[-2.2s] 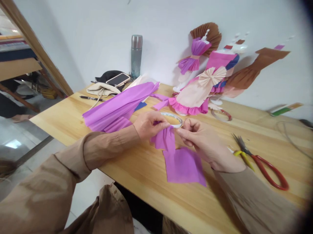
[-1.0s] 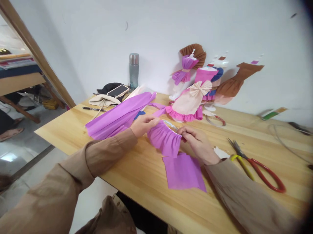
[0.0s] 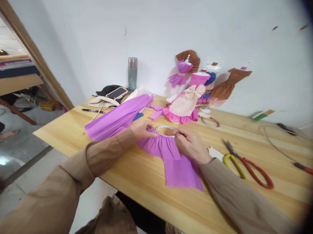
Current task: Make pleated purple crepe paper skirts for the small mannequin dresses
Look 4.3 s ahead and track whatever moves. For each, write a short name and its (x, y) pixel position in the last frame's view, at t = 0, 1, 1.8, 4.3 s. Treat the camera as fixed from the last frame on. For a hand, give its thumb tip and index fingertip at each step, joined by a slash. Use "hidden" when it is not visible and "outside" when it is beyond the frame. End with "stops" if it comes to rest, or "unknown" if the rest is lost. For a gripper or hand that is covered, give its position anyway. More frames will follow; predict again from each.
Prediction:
pleated purple crepe paper skirt: (161, 146) (160, 139) (160, 138) (161, 152)
thin white tape roll: (167, 131) (167, 124) (167, 119) (171, 129)
scissors with red and yellow handles: (241, 162) (241, 162) (237, 160) (206, 160)
right hand: (177, 134)/(173, 136) (177, 133)/(177, 132) (230, 157)/(230, 155) (208, 167)/(185, 157)

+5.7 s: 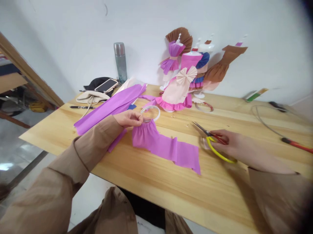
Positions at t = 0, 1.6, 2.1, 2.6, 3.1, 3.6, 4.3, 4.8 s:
pleated purple crepe paper skirt: (145, 135) (150, 125) (151, 126) (152, 129) (156, 136) (154, 138) (166, 136) (176, 114)
thin white tape roll: (150, 113) (145, 116) (146, 116) (147, 116) (149, 118) (150, 119) (142, 126) (147, 121)
scissors with red and yellow handles: (213, 140) (227, 143) stops
small mannequin in brown paper dress: (223, 65) hidden (222, 64) (284, 44) (225, 74) (201, 74) hidden hidden
left hand: (143, 126)/(138, 126) (137, 109)/(136, 115) (139, 111)/(138, 117) (140, 112)/(138, 117) (144, 116)/(140, 122) (142, 119)/(139, 124) (162, 118)/(154, 120) (189, 97)/(173, 99)

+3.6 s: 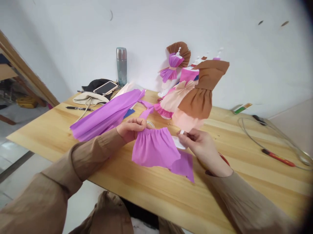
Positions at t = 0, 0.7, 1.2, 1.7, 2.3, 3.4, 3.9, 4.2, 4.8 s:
pleated purple crepe paper skirt: (155, 148) (167, 148) (177, 127) (181, 118) (178, 120) (179, 139) (184, 132) (186, 127) (185, 116)
thin white tape roll: (149, 126) (142, 133) (147, 129) stops
small mannequin in brown paper dress: (202, 93) hidden hidden (187, 100) (188, 103) (194, 100) stops
left hand: (144, 128)/(139, 132) (166, 131)/(156, 130) (191, 113)/(175, 112) (177, 104)/(171, 107) (177, 107)/(172, 109) (183, 130)/(177, 129) (185, 121)/(177, 120) (181, 116)/(180, 117) (177, 101)/(176, 106)

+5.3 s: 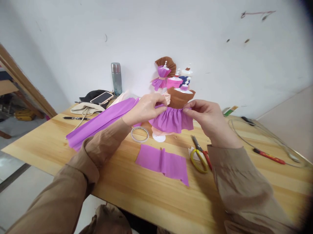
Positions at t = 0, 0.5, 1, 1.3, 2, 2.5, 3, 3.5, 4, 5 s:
right hand: (182, 111)/(185, 111) (180, 113)/(184, 113) (180, 112)/(185, 112) (179, 112)/(184, 111) (180, 114)/(184, 114) (179, 113)/(183, 112) (178, 112)/(183, 110) (178, 112)/(182, 108) (180, 111)/(184, 111) (178, 112)/(182, 106)

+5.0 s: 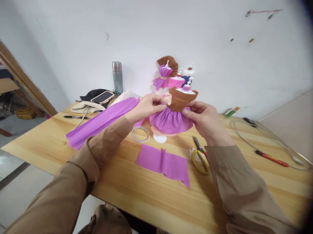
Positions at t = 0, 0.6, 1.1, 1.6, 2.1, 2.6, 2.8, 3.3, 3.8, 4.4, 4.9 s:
pleated purple crepe paper skirt: (171, 121) (170, 121) (169, 122) (169, 123) (168, 123) (169, 123) (169, 123) (168, 127) (169, 131) (167, 132) (167, 125)
small mannequin in brown paper dress: (179, 107) (178, 107) (179, 108) (179, 109) (178, 108) (179, 109) (179, 108) (176, 111) (174, 115) (174, 117) (175, 110)
left hand: (168, 107)/(166, 108) (167, 108)/(167, 108) (168, 109)/(171, 107) (169, 109)/(171, 106) (171, 108)/(173, 102) (170, 107)/(169, 110) (168, 108)/(170, 111) (176, 118)/(177, 109) (169, 122)/(175, 115) (171, 125)/(175, 117) (175, 118)/(178, 106)
right hand: (180, 112)/(184, 106) (180, 113)/(184, 112) (178, 114)/(183, 112) (178, 113)/(183, 112) (178, 113)/(182, 112) (179, 113)/(182, 112) (179, 113)/(183, 112) (180, 115)/(182, 112) (179, 124)/(184, 125) (175, 123)/(181, 120) (178, 111)/(180, 111)

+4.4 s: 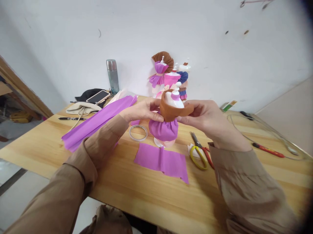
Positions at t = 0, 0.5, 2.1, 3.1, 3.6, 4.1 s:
pleated purple crepe paper skirt: (163, 129) (163, 123) (166, 120) stops
small mannequin in brown paper dress: (170, 114) (171, 106) (175, 104) stops
left hand: (167, 122)/(170, 114) (170, 115)/(173, 103) (171, 100)/(159, 111) (170, 103)/(166, 108) (173, 110)/(174, 105) (174, 110)/(176, 108)
right hand: (170, 120)/(177, 117) (173, 108)/(176, 107) (173, 109)/(169, 104) (173, 108)/(168, 105) (174, 107)/(168, 105) (171, 113)/(170, 106)

